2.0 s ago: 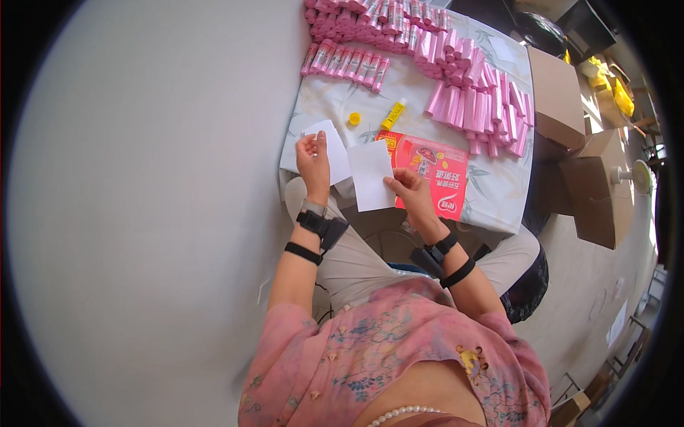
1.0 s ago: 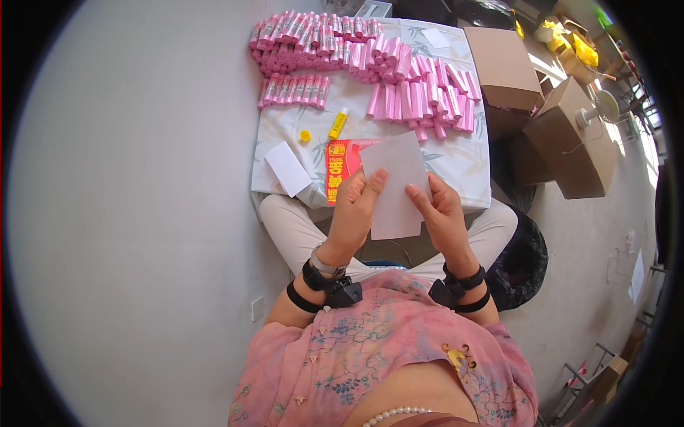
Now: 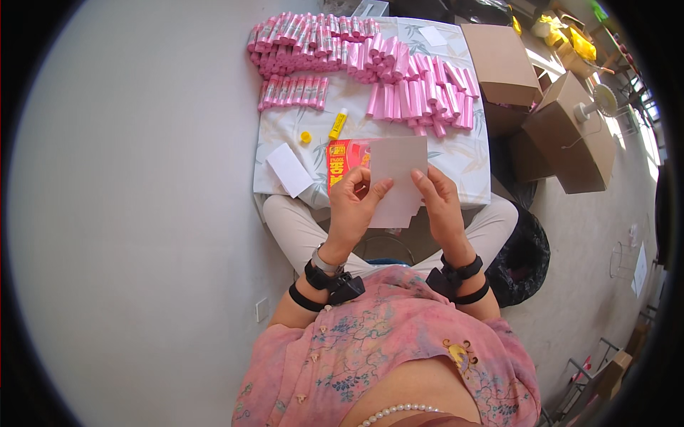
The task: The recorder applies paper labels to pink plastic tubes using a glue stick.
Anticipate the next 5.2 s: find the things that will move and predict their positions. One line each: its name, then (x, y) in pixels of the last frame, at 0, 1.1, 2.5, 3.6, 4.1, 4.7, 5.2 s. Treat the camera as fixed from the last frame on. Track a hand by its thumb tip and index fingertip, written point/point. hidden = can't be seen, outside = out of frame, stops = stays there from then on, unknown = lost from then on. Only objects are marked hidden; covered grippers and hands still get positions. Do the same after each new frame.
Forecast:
small stack of white paper labels: (398, 180) (440, 180) (449, 179) stops
small stack of white paper labels: hidden hidden (312, 187) (318, 197) (342, 188) (361, 161) (380, 169)
left hand: (388, 183)/(383, 180) (283, 175)/(273, 180) (301, 185)/(302, 193) (298, 179)/(295, 185) (284, 170)/(269, 181) (319, 147)/(302, 135) (363, 148)/(377, 155)
right hand: (414, 174)/(404, 170) (450, 170)/(445, 173) (323, 183)/(328, 183) (323, 200)/(327, 192) (348, 190)/(348, 182) (370, 165)/(370, 155) (394, 176)/(390, 162)

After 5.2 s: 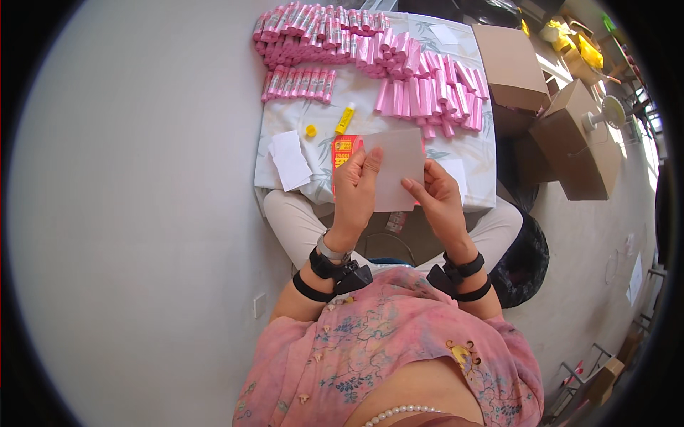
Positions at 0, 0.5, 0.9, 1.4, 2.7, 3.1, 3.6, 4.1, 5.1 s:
small stack of white paper labels: (393, 170) (404, 180) (402, 173) (414, 162) (402, 178) (405, 173) (406, 174) (411, 180) (400, 176)
left hand: (377, 148)/(391, 155) (388, 160)/(401, 162) (387, 179)/(382, 171) (278, 156)/(276, 156) (390, 155)/(398, 150) (391, 151)/(400, 148) (399, 156)/(402, 151) (400, 156)/(407, 153) (385, 155)/(391, 154)
right hand: (407, 178)/(403, 163) (418, 179)/(410, 172) (422, 165)/(409, 167) (434, 154)/(419, 162) (422, 171)/(411, 166) (411, 173)/(405, 165) (417, 171)/(408, 168) (421, 177)/(412, 171) (410, 177)/(407, 167)

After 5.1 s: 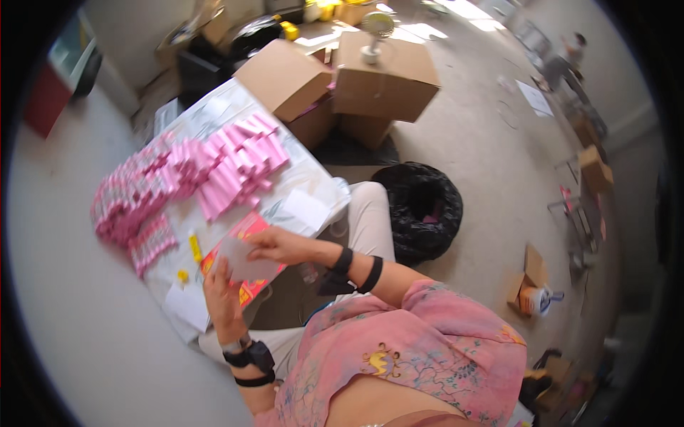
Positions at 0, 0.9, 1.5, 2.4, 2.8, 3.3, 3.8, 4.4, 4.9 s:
small stack of white paper labels: (246, 260) (240, 260) (245, 251) (245, 251) (244, 250) (243, 250) (243, 248) (243, 245) (244, 251)
left hand: (221, 258)/(228, 251) (216, 256)/(219, 253) (221, 242)/(221, 247) (218, 240)/(224, 240) (217, 238)/(222, 237) (224, 239)/(225, 235) (223, 239)/(228, 233) (228, 244)/(238, 237) (212, 233)/(227, 233)
right hand: (252, 255)/(245, 250) (243, 257)/(237, 253) (246, 245)/(238, 241) (247, 245)/(240, 246) (245, 243)/(238, 243) (246, 244)/(239, 244) (245, 242)/(238, 241) (242, 235)/(237, 237) (243, 239)/(241, 243)

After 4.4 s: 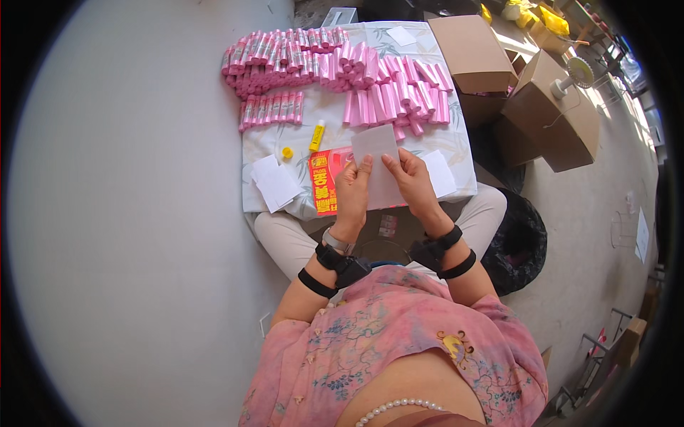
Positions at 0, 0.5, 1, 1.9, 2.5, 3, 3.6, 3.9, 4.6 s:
small stack of white paper labels: (378, 167) (376, 172) (376, 171) (384, 161) (381, 163) (378, 169) (384, 175) (410, 164) (409, 167)
left hand: (366, 157)/(377, 157) (359, 137)/(371, 147) (358, 137)/(369, 143) (363, 147)/(373, 149) (369, 159)/(369, 157) (364, 163)/(369, 159) (371, 169)/(376, 170) (374, 179)/(371, 176) (372, 186)/(367, 181)
right hand: (385, 157)/(376, 156) (382, 162)/(375, 163) (382, 162)/(375, 163) (391, 154)/(383, 153) (389, 159)/(388, 151) (388, 167)/(387, 156) (386, 179)/(389, 161) (417, 176)/(416, 167) (417, 181)/(417, 171)

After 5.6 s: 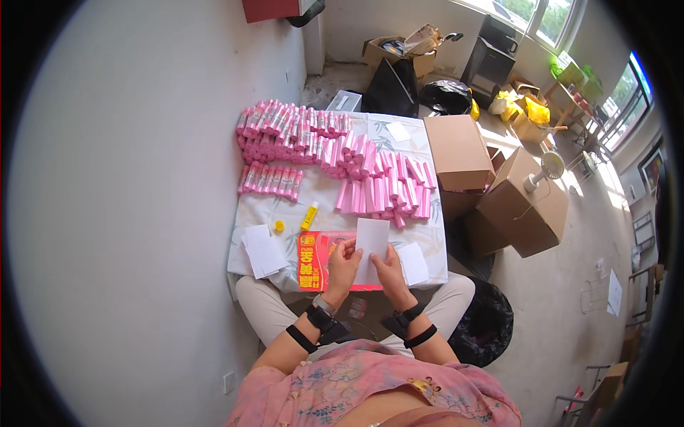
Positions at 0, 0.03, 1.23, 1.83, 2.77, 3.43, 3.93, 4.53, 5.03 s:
small stack of white paper labels: (371, 251) (371, 251) (369, 246) (357, 264) (360, 262) stops
yellow glue stick: (310, 217) (310, 217) (310, 217) (310, 217) (310, 217) (310, 217) (313, 212) (372, 230) (397, 239)
left hand: (360, 250)/(355, 242) (360, 250)/(355, 242) (358, 247)/(355, 241) (349, 266)/(345, 264) (352, 267)/(342, 262) (312, 222)/(298, 210) (312, 221)/(303, 218) (354, 240)/(352, 230) (365, 248)/(372, 232)
right hand: (371, 255)/(372, 242) (371, 255)/(372, 242) (370, 250)/(372, 236) (363, 267)/(368, 261) (368, 265)/(374, 257) (362, 273)/(361, 260) (356, 275)/(354, 263) stops

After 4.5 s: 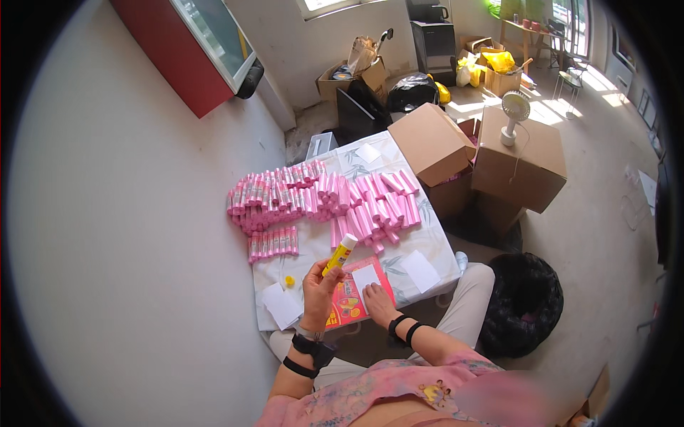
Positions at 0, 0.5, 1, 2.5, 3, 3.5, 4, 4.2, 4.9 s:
yellow glue stick: (339, 256) (346, 259) (341, 262) (366, 298) (366, 299) (351, 293) (343, 278) (349, 275) (362, 275)
left hand: (335, 269)/(334, 261) (333, 274)/(341, 258) (329, 273)/(343, 266) (371, 318)/(368, 306) (373, 319)/(367, 307) (348, 307)/(343, 303) (344, 284)/(338, 278) (355, 282)/(348, 274) (367, 284)/(362, 275)

